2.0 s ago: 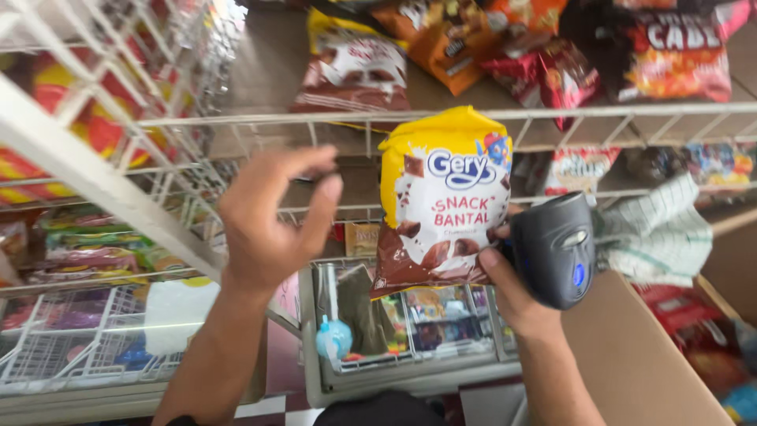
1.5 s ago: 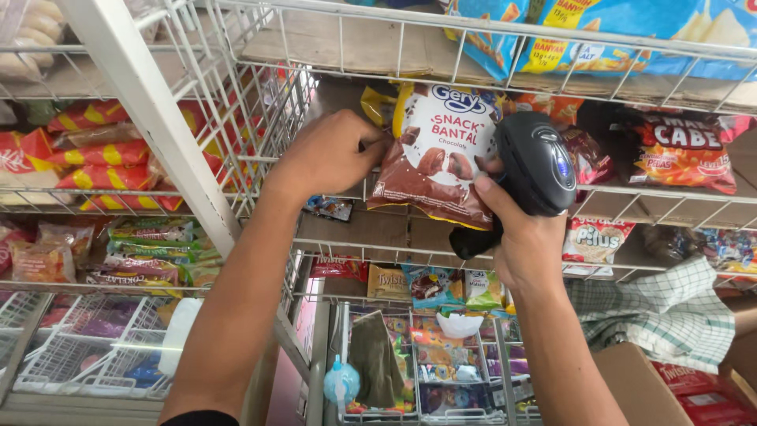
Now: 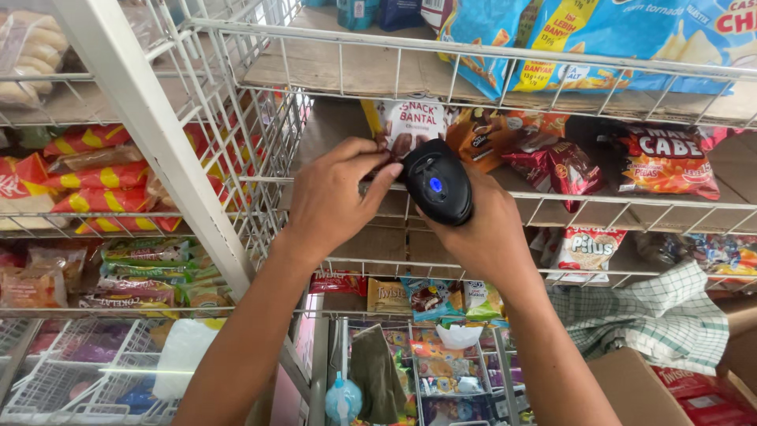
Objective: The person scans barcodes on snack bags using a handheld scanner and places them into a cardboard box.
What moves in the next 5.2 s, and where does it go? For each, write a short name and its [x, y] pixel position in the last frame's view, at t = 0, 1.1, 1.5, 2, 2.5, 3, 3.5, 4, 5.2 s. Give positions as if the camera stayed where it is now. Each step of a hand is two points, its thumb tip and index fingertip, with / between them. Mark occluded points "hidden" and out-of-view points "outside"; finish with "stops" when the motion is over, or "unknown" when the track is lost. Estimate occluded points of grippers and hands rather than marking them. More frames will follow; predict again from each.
black handheld barcode scanner: [438, 183] outside outside outside outside outside [755, 410] [575, 384] [544, 389]
yellow and brown Gery Snack Bantal bag: hidden outside outside outside outside outside [600, 387] [472, 400] [465, 410]
left hand: [392, 168]/[385, 160] [732, 418]/[735, 412] outside outside outside outside [619, 372]/[587, 296] [475, 387]/[467, 323] [466, 386]/[467, 373]
right hand: [422, 203]/[438, 170] outside outside outside outside outside [682, 408]/[721, 378] [529, 390]/[543, 384] [504, 396]/[518, 381]

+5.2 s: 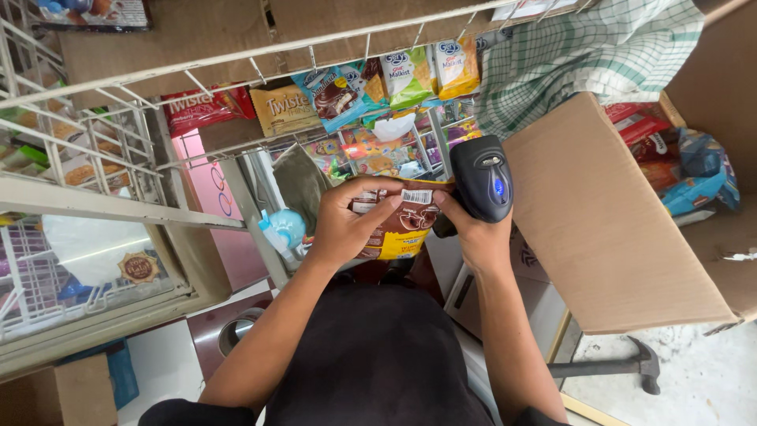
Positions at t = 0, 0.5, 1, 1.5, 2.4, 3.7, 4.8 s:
black handheld barcode scanner: [481, 178] [485, 177] [440, 198] [425, 210] [488, 162] outside outside
yellow and brown Gery Snack Bantal bag: [400, 219] [402, 216] [388, 177] [384, 169] [402, 214] outside hidden
left hand: [395, 201]/[395, 185] [396, 199]/[399, 178] [371, 174]/[367, 152] [366, 171]/[360, 148] [404, 319]/[428, 283] unknown
right hand: [438, 197]/[452, 177] [447, 190]/[460, 173] [419, 221]/[423, 207] [400, 233]/[408, 224] [437, 207]/[441, 157] outside outside

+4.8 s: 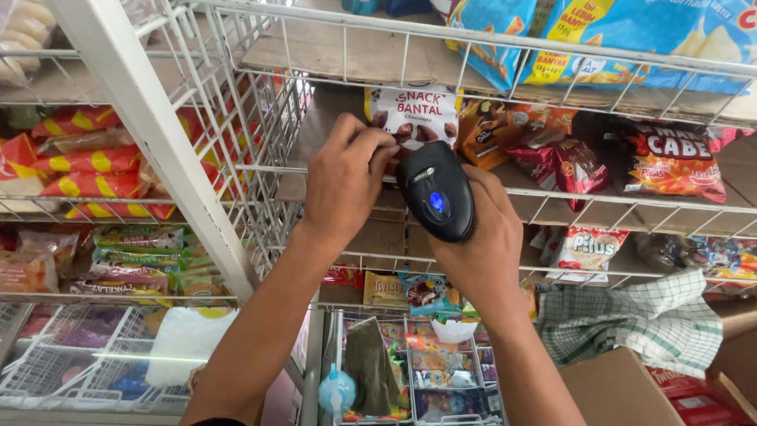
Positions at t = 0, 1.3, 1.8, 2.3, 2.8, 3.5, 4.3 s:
black handheld barcode scanner: [436, 192] [677, 406] outside outside outside outside [550, 382]
yellow and brown Gery Snack Bantal bag: [412, 121] [358, 183] stops
light blue Crunchy snack bag: outside outside outside outside outside outside [463, 356]
left hand: [395, 150]/[388, 144] [617, 372]/[631, 355] outside outside outside [637, 389]/[658, 363] [465, 314]/[455, 320]
right hand: [433, 217]/[452, 181] outside/[677, 372] outside outside outside outside [508, 391]/[527, 364]

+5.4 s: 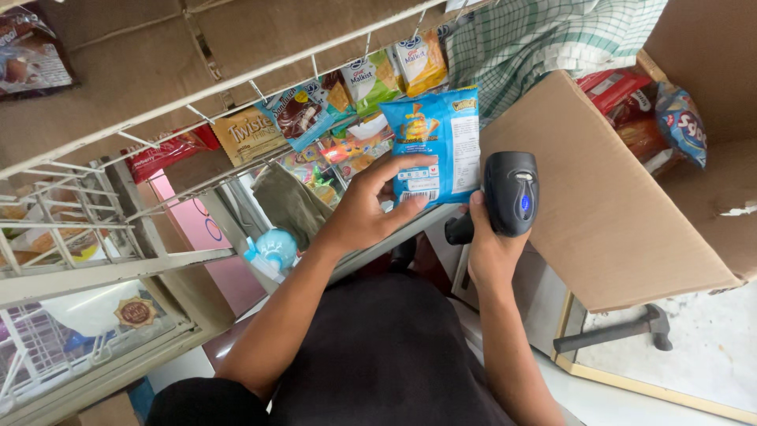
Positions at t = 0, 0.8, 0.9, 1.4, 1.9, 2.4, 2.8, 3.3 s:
black handheld barcode scanner: [510, 193] [448, 233] [444, 235] [456, 229] [518, 170] [529, 143] [609, 87] hidden
light blue Crunchy snack bag: [435, 148] [435, 125] [436, 125] [443, 125] [436, 146] [447, 47] outside hidden
left hand: [424, 200]/[430, 161] [406, 154]/[432, 143] [398, 147]/[432, 142] [411, 163]/[432, 152] [408, 186]/[404, 175] [446, 145]/[409, 65] [461, 51]/outside unknown
right hand: [474, 195]/[488, 184] [425, 249]/[436, 240] [420, 253]/[432, 243] [431, 245]/[444, 232] [454, 193]/[484, 153] [449, 143]/[462, 108] [512, 111]/[559, 50] unknown

